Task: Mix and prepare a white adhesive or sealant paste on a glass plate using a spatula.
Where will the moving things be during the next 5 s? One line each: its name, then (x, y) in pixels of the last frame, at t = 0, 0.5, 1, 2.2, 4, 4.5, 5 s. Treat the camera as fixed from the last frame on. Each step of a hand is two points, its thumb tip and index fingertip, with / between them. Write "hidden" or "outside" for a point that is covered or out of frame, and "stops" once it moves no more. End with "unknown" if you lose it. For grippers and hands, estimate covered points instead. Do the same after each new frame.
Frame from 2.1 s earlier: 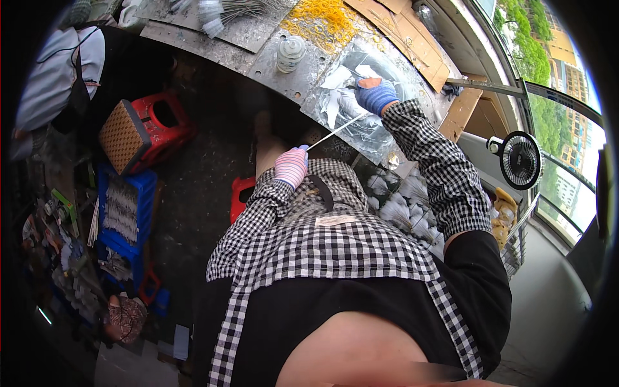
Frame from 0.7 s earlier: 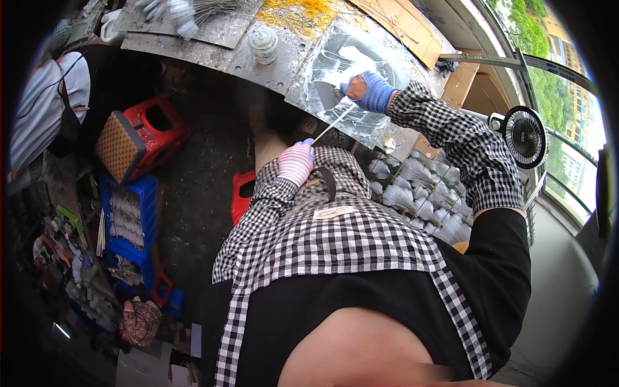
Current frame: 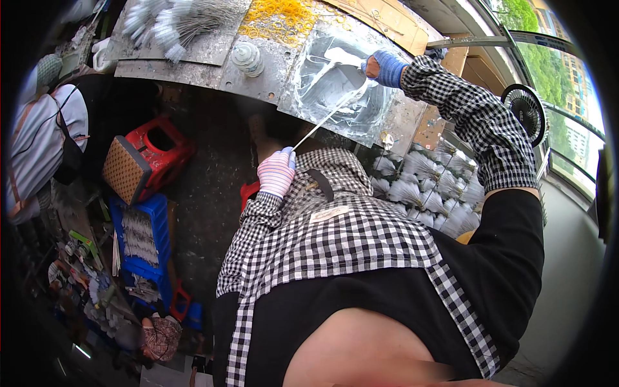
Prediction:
metal putty spatula: (354, 63) (379, 90) (362, 97) (350, 129) (372, 112) (377, 130) (382, 66)
long thin metal rod: (327, 117) (310, 112) (316, 108) (323, 98) (325, 105) (320, 106) (310, 99)
left hand: (294, 154)/(289, 150) (266, 152)/(263, 149) (285, 137)/(281, 135) (283, 123)/(280, 119) (282, 129)/(278, 126) (275, 142)/(272, 138) (285, 155)/(281, 153)
right hand: (374, 70)/(376, 70) (390, 99)/(387, 109) (370, 100)/(360, 110) (356, 148)/(361, 148) (376, 125)/(381, 126) (379, 148)/(385, 147) (401, 63)/(402, 61)

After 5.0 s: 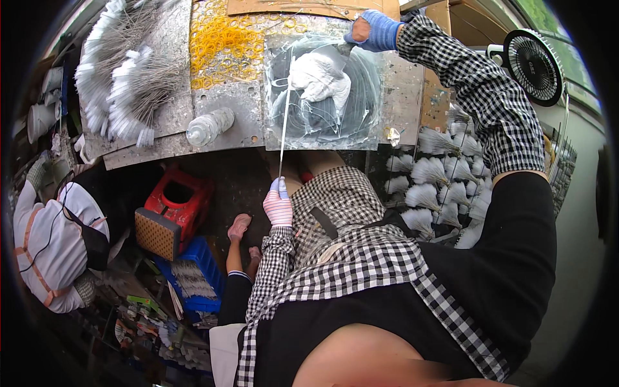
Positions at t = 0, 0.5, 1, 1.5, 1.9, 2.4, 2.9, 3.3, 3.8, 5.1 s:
metal putty spatula: (339, 52) (362, 82) (324, 97) (331, 84) (322, 90) (326, 91) (295, 59) (334, 81) (291, 63) (354, 99)
long thin metal rod: (286, 116) (286, 129) (284, 140) (287, 144) (285, 146) (307, 127) (301, 130) (305, 138) (304, 136) (295, 137)
left hand: (283, 180)/(281, 178) (280, 184)/(277, 182) (283, 180)/(281, 178) (289, 173)/(291, 173) (287, 177)/(288, 175) (296, 180)/(291, 176) (287, 180)/(283, 173) (290, 182)/(285, 174) (288, 179)/(285, 173) (272, 186)/(269, 183)
right hand: (358, 40)/(358, 38) (382, 83)/(383, 79) (343, 99)/(346, 92) (340, 86)/(343, 76) (332, 90)/(338, 81) (342, 97)/(353, 89) (307, 66)/(319, 59) (350, 83)/(354, 80) (303, 66)/(310, 61) (371, 102)/(368, 114)

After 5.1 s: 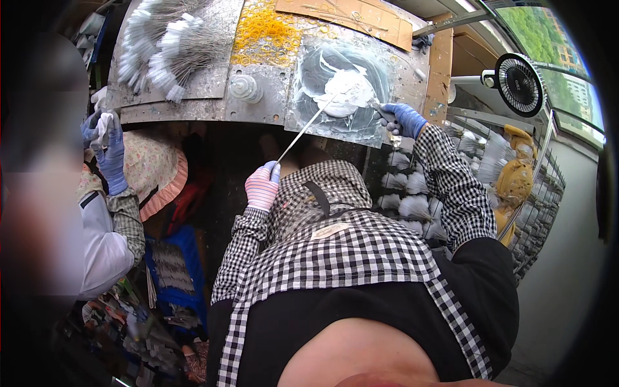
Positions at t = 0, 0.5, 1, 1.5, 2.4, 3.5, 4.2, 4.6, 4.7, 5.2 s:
metal putty spatula: (368, 101) (356, 101) (388, 136) (380, 148) (379, 98) (358, 68) (344, 93) (354, 113) (354, 103) (364, 105)
long thin metal rod: (309, 124) (306, 119) (303, 114) (308, 111) (308, 100) (296, 114) (301, 118) (302, 123) (302, 119) (311, 111)
left hand: (278, 166)/(276, 163) (285, 159)/(282, 156) (278, 156)/(275, 154) (282, 158)/(278, 155) (285, 159)/(282, 157) (286, 174)/(284, 173) (284, 172)/(281, 170) (283, 170)/(279, 168) (282, 168)/(278, 166) (282, 163)/(279, 159)
right hand: (383, 106)/(378, 116) (373, 104)/(364, 116) (400, 150)/(408, 146) (388, 165)/(395, 165) (395, 110)/(398, 111) (376, 56)/(378, 55) (370, 89)/(372, 87) (369, 121)/(373, 116) (365, 118)/(371, 113) (373, 119)/(379, 114)

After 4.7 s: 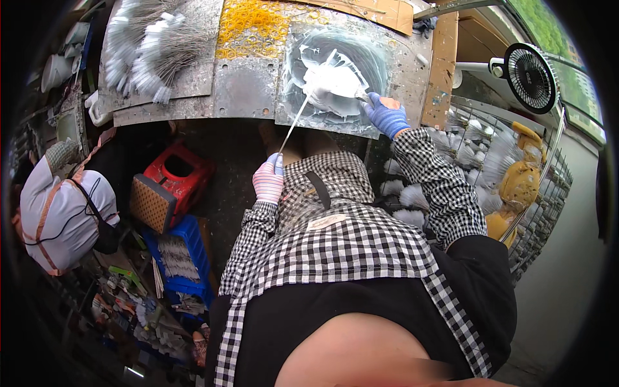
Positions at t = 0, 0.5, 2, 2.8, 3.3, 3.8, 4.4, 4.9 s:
metal putty spatula: (356, 91) (366, 94) (328, 69) (359, 81) (361, 87) (362, 100) (380, 78) (354, 53)
long thin metal rod: (302, 108) (311, 100) (301, 90) (308, 98) (306, 102) (306, 102) (299, 96) (297, 99)
left hand: (281, 158)/(278, 156) (281, 153)/(278, 149) (280, 142)/(276, 140) (284, 146)/(280, 143) (280, 152)/(278, 149) (283, 155)/(280, 152) (286, 157)/(284, 156) (287, 158)/(287, 157)
right hand: (367, 107)/(374, 102) (376, 108)/(382, 103) (343, 74)/(344, 72) (379, 89)/(381, 87) (366, 105)/(374, 104) (373, 114)/(380, 109) (398, 87)/(401, 82) (370, 48)/(372, 44)

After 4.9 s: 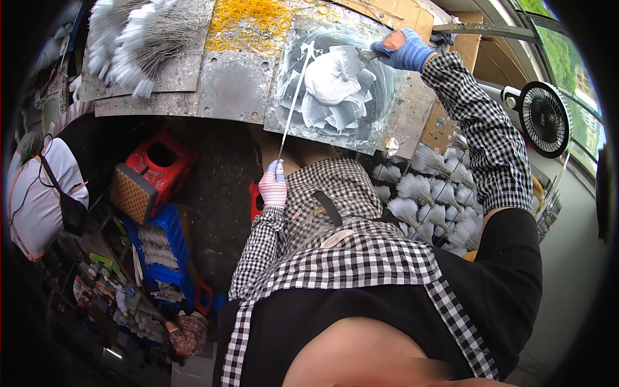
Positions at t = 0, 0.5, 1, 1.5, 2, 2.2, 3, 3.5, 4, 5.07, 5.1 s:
metal putty spatula: (362, 58) (329, 40) (377, 60) (337, 87) (359, 92) (363, 93) (363, 93) (376, 108) (377, 127) (327, 55) (329, 56)
long thin metal rod: (294, 101) (290, 97) (295, 101) (291, 97) (327, 111) (322, 107) (332, 112) (310, 101) (310, 99) (292, 96) (292, 97)
left hand: (280, 164)/(279, 161) (280, 165)/(280, 162) (282, 167)/(280, 165) (278, 161)/(277, 160) (293, 170)/(291, 166) (294, 166)/(291, 163) (292, 164)/(290, 160) (281, 153)/(277, 151) (280, 160)/(276, 156) (285, 165)/(284, 163) (284, 164)/(283, 162)
right hand: (380, 56)/(383, 51) (345, 25)/(347, 23) (396, 52)/(399, 50) (367, 93)/(370, 89) (371, 104)/(380, 100) (375, 106)/(383, 102) (378, 100)/(367, 112) (390, 126)/(385, 131) (383, 145)/(388, 146) (349, 42)/(355, 39) (353, 42)/(359, 39)

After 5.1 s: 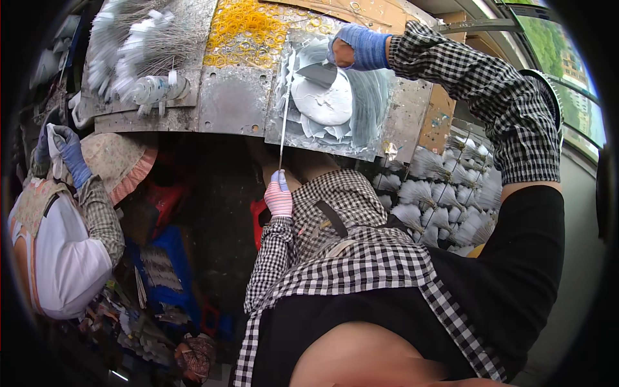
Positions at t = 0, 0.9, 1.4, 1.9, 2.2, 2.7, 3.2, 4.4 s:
metal putty spatula: (323, 72) (366, 115) (366, 99) (359, 92) (369, 91) (355, 116) (364, 118) (361, 108)
long thin metal rod: (286, 109) (308, 123) (316, 117) (292, 103) (299, 110) stops
clear plastic bottle: (157, 90) (157, 90) (157, 90) (157, 90) (157, 90) (173, 83) (291, 91) (305, 80)
left hand: (282, 173)/(281, 171) (287, 181)/(285, 177) (291, 174)/(288, 171) (280, 166)/(269, 155) (223, 132)/(190, 123) (191, 91)/(181, 76) (279, 107)/(294, 76) (298, 78)/(308, 65)
right hand: (345, 59)/(350, 55) (383, 123)/(387, 122) (382, 115)/(390, 111) (368, 116)/(374, 106) (376, 115)/(382, 106) (365, 131)/(371, 123) (371, 133)/(377, 125) (369, 123)/(374, 121)

